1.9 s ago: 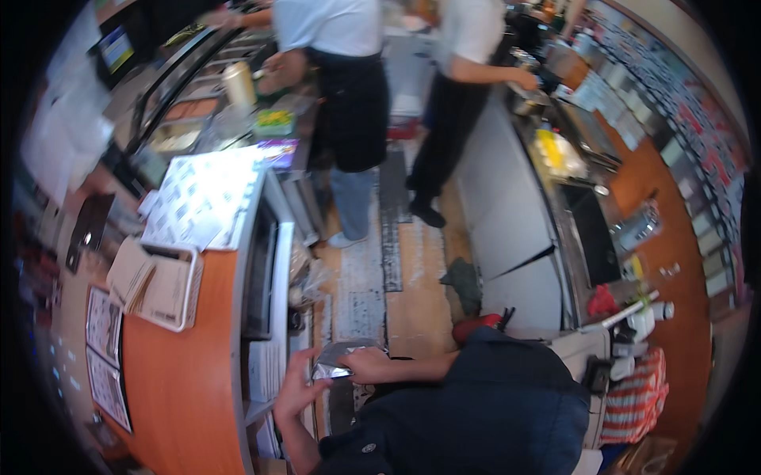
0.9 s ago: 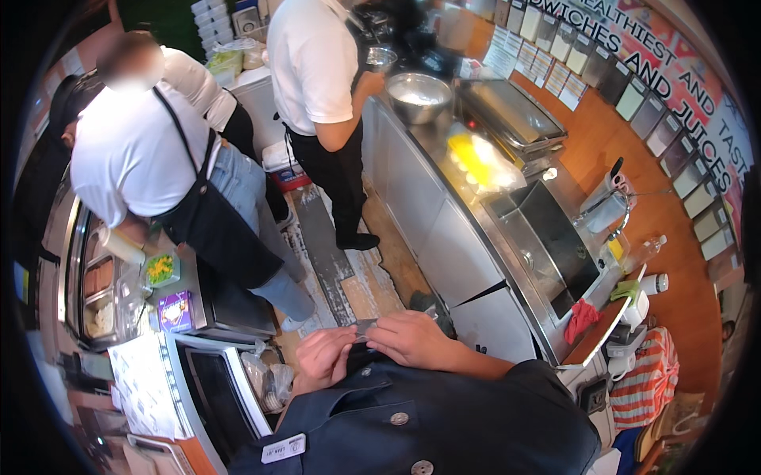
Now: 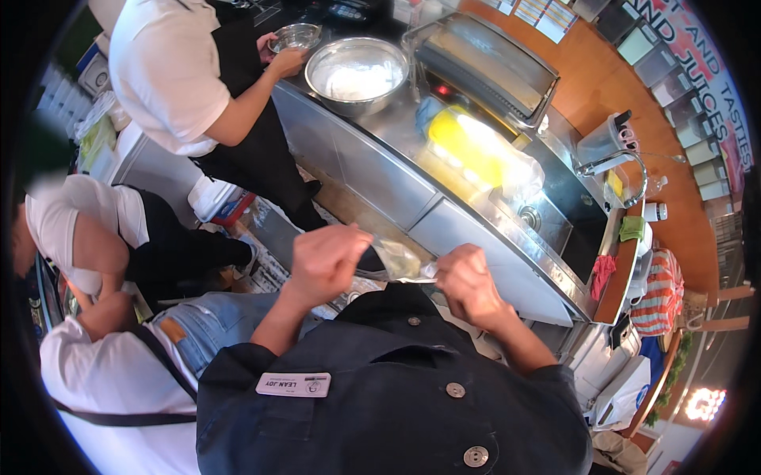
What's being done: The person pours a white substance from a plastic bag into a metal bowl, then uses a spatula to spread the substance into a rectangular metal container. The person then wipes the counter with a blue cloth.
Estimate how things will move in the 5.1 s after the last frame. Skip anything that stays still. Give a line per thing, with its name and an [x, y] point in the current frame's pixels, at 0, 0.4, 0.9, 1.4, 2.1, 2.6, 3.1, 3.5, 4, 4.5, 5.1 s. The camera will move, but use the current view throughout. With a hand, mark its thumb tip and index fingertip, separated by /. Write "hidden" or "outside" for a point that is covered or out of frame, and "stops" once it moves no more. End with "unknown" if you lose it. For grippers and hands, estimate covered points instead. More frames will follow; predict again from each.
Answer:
silver foil whipping cream bag: [392, 261] [400, 184] [396, 119] [403, 133] [408, 121] [371, 138] [386, 119] [373, 115] [374, 107] [369, 111] [377, 117]
pink-handled scissors: hidden hidden hidden hidden hidden hidden hidden hidden hidden [648, 140] [459, 124]
left hand: [361, 243]/[365, 241] [363, 171]/[369, 172] [339, 101]/[341, 108] [337, 119]/[342, 127] [348, 111]/[351, 116] [336, 115]/[334, 114] [353, 80]/[343, 90] [360, 76]/[346, 87] [375, 83]/[362, 91] [378, 77]/[366, 86] [373, 88]/[373, 83]
right hand: [442, 285]/[442, 281] [444, 167]/[446, 167] [440, 86]/[429, 77] [439, 84]/[436, 86] [442, 76]/[440, 74] [367, 101]/[372, 96] [388, 81]/[390, 80] [608, 112]/[608, 112] [608, 133]/[605, 128] [655, 149]/[659, 143] [466, 138]/[480, 133]

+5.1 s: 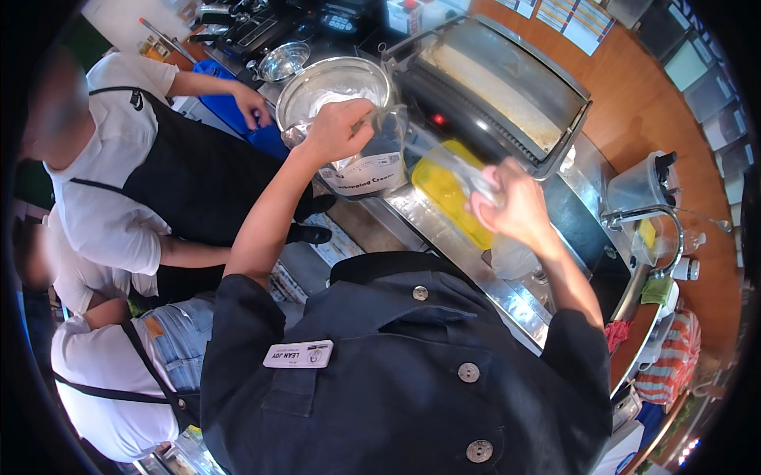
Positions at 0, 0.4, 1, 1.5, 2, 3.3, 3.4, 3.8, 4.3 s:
silver foil whipping cream bag: [369, 160] [364, 162] [361, 158] [369, 162] [370, 163] [392, 165] [392, 166] [392, 167] [392, 148]
pink-handled scissors: [473, 178] [461, 148] [466, 154] [462, 150] [463, 156] [488, 190] [488, 197] [474, 196] [466, 202]
left hand: [366, 123]/[367, 116] [358, 132]/[374, 114] [356, 119]/[348, 115] [365, 128]/[343, 130] [363, 118]/[348, 123] [423, 118]/[408, 112] [424, 115]/[411, 112] [419, 109]/[409, 111] [363, 93]/[345, 68]
right hand: [478, 199]/[499, 193] [473, 167]/[495, 166] [472, 171]/[492, 173] [468, 161]/[496, 158] [467, 163]/[488, 156] [484, 207]/[511, 203] [486, 211]/[514, 206] [472, 209]/[499, 210] [460, 215]/[487, 220]

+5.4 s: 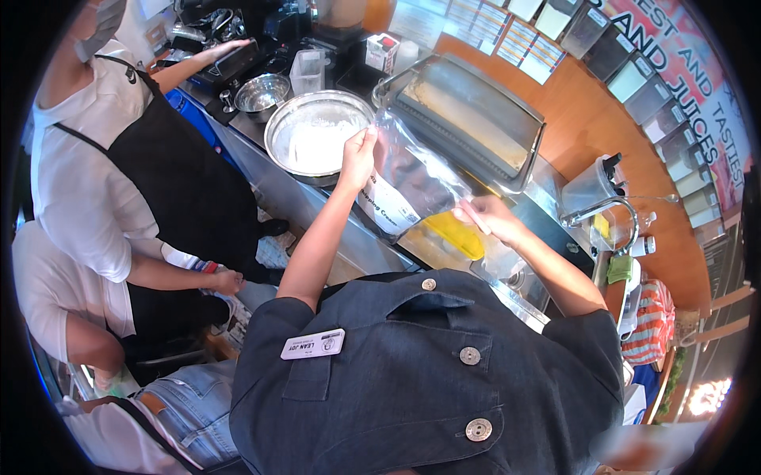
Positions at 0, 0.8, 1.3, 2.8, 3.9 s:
silver foil whipping cream bag: [408, 180] [410, 185] [466, 233] [588, 285] [594, 191]
pink-handled scissors: [464, 207] [449, 195] [505, 245] [595, 273] [624, 173]
left hand: [373, 128]/[381, 141] [385, 135]/[390, 152] [450, 178]/[450, 194] [604, 236]/[589, 253] [573, 121]/[573, 144]
right hand: [455, 210]/[474, 225] [435, 204]/[459, 216] [492, 257]/[504, 264] [592, 266]/[592, 289] [634, 159]/[634, 157]

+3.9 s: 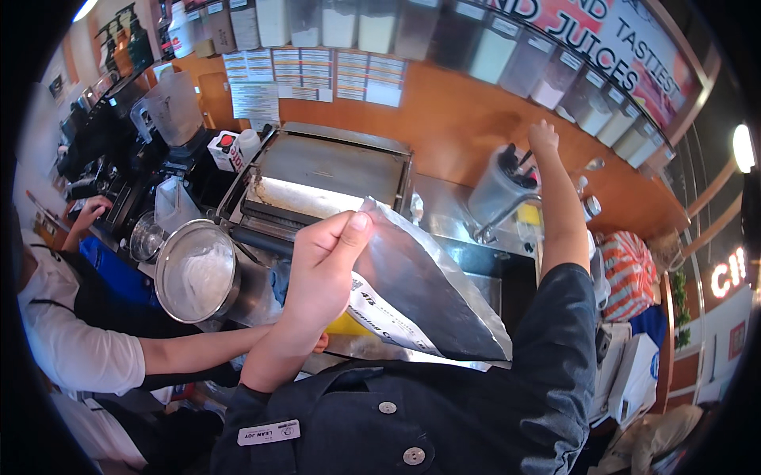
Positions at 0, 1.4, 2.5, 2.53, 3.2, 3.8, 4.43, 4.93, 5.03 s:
silver foil whipping cream bag: [422, 291] [571, 371] [487, 355] [482, 343] [272, 153] [383, 189] [421, 187] [385, 258] [392, 261]
pink-handled scissors: [527, 154] [513, 170] stops
clear rectangular plastic container: [175, 204] [175, 204] [175, 204] [175, 204] [175, 204] [168, 196] [157, 298] [256, 343] [263, 340]
left hand: [359, 215]/[378, 237] [493, 385]/[478, 408] [253, 320]/[256, 306] [231, 303]/[235, 290] [158, 222]/[147, 219] [177, 199]/[149, 196] [156, 323]/[104, 234] [262, 335]/[285, 237] [272, 330]/[299, 232]
right hand: [531, 135]/[532, 131] [455, 408]/[440, 355] [472, 387]/[436, 349] [467, 376]/[430, 337] [323, 200]/[281, 188] [402, 257]/[357, 221] [458, 267]/[434, 233] [449, 302]/[444, 262] [451, 300]/[448, 256]

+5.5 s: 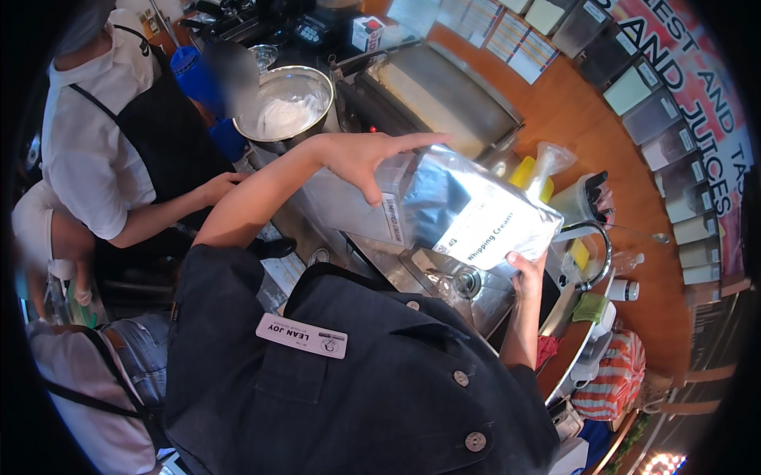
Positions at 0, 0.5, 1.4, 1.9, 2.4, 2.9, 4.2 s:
silver foil whipping cream bag: [478, 211] [463, 200] [461, 189] [490, 189] [489, 183] [472, 177] [454, 175]
left hand: [376, 199]/[446, 138] [362, 203]/[405, 159] [355, 200]/[390, 145] [372, 185]/[412, 148] [376, 190]/[422, 146] [369, 198]/[415, 142] [359, 207]/[378, 174]
right hand: [510, 255]/[526, 220] [504, 229]/[522, 192] [506, 222]/[517, 185] [516, 228]/[533, 185] [519, 217]/[530, 174] [511, 204]/[518, 165] [499, 191]/[515, 140]

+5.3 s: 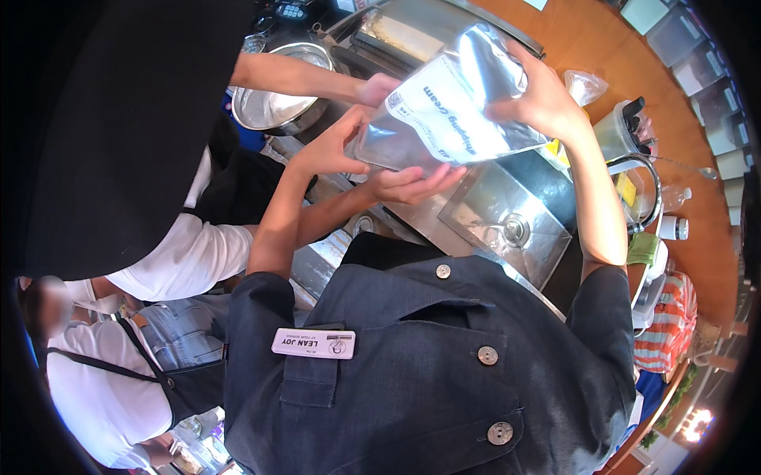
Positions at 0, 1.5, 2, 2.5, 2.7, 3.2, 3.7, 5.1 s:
silver foil whipping cream bag: [452, 107] [429, 81] [430, 79] [432, 80] [425, 83] [426, 89] [423, 88] [468, 129]
clear rectangular plastic container: [354, 160] [408, 163] [409, 168] [415, 171] [412, 170] [414, 178] [413, 180] [404, 167]
left hand: [369, 163]/[370, 134] [425, 107]/[425, 92] [420, 111]/[421, 105] [429, 113]/[428, 103] [422, 113]/[422, 103] [433, 121]/[409, 104] [396, 205]/[384, 194] [415, 165]/[430, 135]
right hand: [496, 110]/[503, 46] [458, 77]/[441, 24] [449, 68]/[435, 17] [459, 69]/[440, 21] [456, 70]/[436, 18] [459, 73]/[439, 22] [458, 71]/[427, 28] [504, 114]/[484, 82]

